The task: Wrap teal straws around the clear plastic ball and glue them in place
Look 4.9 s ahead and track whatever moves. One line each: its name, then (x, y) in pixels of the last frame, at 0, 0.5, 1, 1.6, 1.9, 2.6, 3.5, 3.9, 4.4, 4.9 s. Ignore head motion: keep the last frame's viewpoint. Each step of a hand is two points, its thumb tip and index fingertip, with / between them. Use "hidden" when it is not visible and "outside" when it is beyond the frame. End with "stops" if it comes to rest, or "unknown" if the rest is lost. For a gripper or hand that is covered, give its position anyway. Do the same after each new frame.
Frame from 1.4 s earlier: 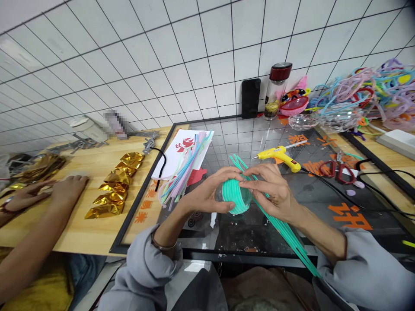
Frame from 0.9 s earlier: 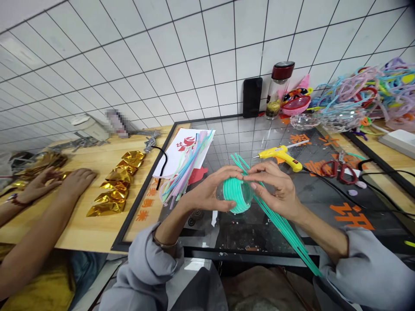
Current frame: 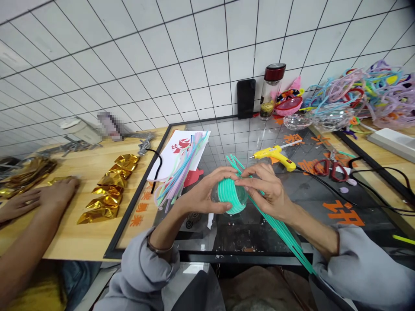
right hand: (250, 186)/(235, 185) (248, 185)/(236, 184) (250, 184)/(236, 185) (251, 183)/(238, 184) (251, 179)/(238, 179) (247, 180)/(237, 180) (246, 181)/(236, 180) (245, 181)/(235, 180) (245, 181)/(235, 180) (251, 172)/(244, 170)

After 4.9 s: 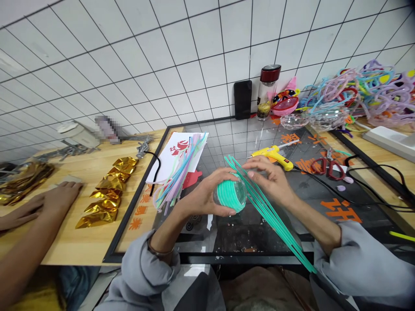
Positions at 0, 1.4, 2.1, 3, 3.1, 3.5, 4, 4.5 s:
clear plastic ball wrapped in teal: (231, 195) (229, 186) stops
yellow hot glue gun: (272, 154) (268, 154) (265, 157) (263, 161) stops
left hand: (236, 217)/(241, 183) (236, 204)/(234, 172) stops
right hand: (249, 172)/(242, 170) (266, 159)/(272, 161) (268, 160)/(270, 160) (266, 164)/(269, 158) (268, 163)/(270, 159) (270, 163)/(270, 161) (268, 164)/(269, 159) (268, 165)/(268, 158)

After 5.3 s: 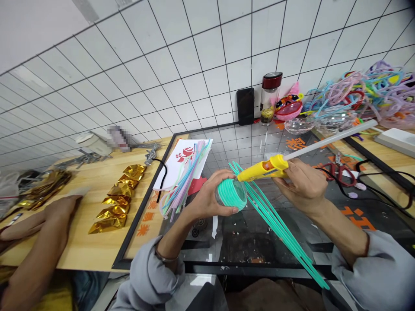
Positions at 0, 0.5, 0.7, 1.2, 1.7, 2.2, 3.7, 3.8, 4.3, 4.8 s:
yellow hot glue gun: (268, 168) (266, 168) (265, 169) (267, 168) (266, 168) (268, 166) (266, 169) (267, 168) (274, 157) (284, 146)
right hand: (275, 169)/(274, 166) (274, 171)/(271, 166) (274, 171)/(272, 166) (276, 170)/(273, 165) (275, 170)/(274, 167) (277, 168)/(275, 165) (277, 170)/(276, 166) (278, 170)/(277, 165) (277, 164)/(290, 173) (289, 156)/(289, 150)

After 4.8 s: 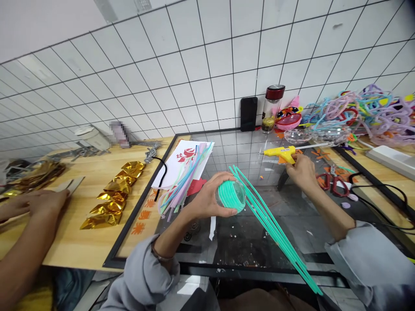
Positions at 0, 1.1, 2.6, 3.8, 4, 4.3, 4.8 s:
clear plastic ball wrapped in teal: (231, 196) (223, 186) (228, 193) stops
long teal fuzzy straw: hidden hidden (310, 210) (267, 240) (268, 240) (266, 241) (263, 243)
left hand: (235, 212)/(235, 182) (229, 199)/(224, 171) (233, 206)/(233, 178) (234, 208)/(235, 180) stops
right hand: (287, 164)/(287, 159) (254, 189)/(249, 189) (266, 188)/(255, 185) (252, 213)/(243, 211) (249, 213)/(240, 208) (243, 206)/(235, 199) (242, 206)/(236, 197)

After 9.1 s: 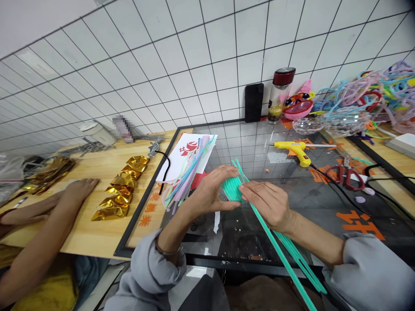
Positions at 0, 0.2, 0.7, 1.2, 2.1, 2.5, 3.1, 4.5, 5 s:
yellow hot glue gun: (294, 148) (294, 148) (294, 148) (294, 148) (294, 148) (294, 148) (294, 148) (292, 143) (274, 150)
long teal fuzzy straw: (274, 242) (274, 242) (274, 242) (274, 242) (274, 242) (274, 242) (273, 243) (254, 243) (203, 244)
left hand: (241, 207)/(241, 177) (242, 207)/(241, 177) (241, 207)/(239, 177) (240, 207)/(236, 177) (242, 208)/(242, 177) (242, 218)/(242, 179) (236, 203)/(238, 176) (232, 199)/(231, 171) (226, 201)/(229, 171)
right hand: (246, 198)/(240, 192) (246, 198)/(239, 191) (247, 199)/(239, 191) (248, 200)/(237, 190) (246, 198)/(239, 192) (246, 197)/(238, 192) (242, 197)/(239, 185) (288, 148)/(298, 148) (272, 163)/(279, 155)

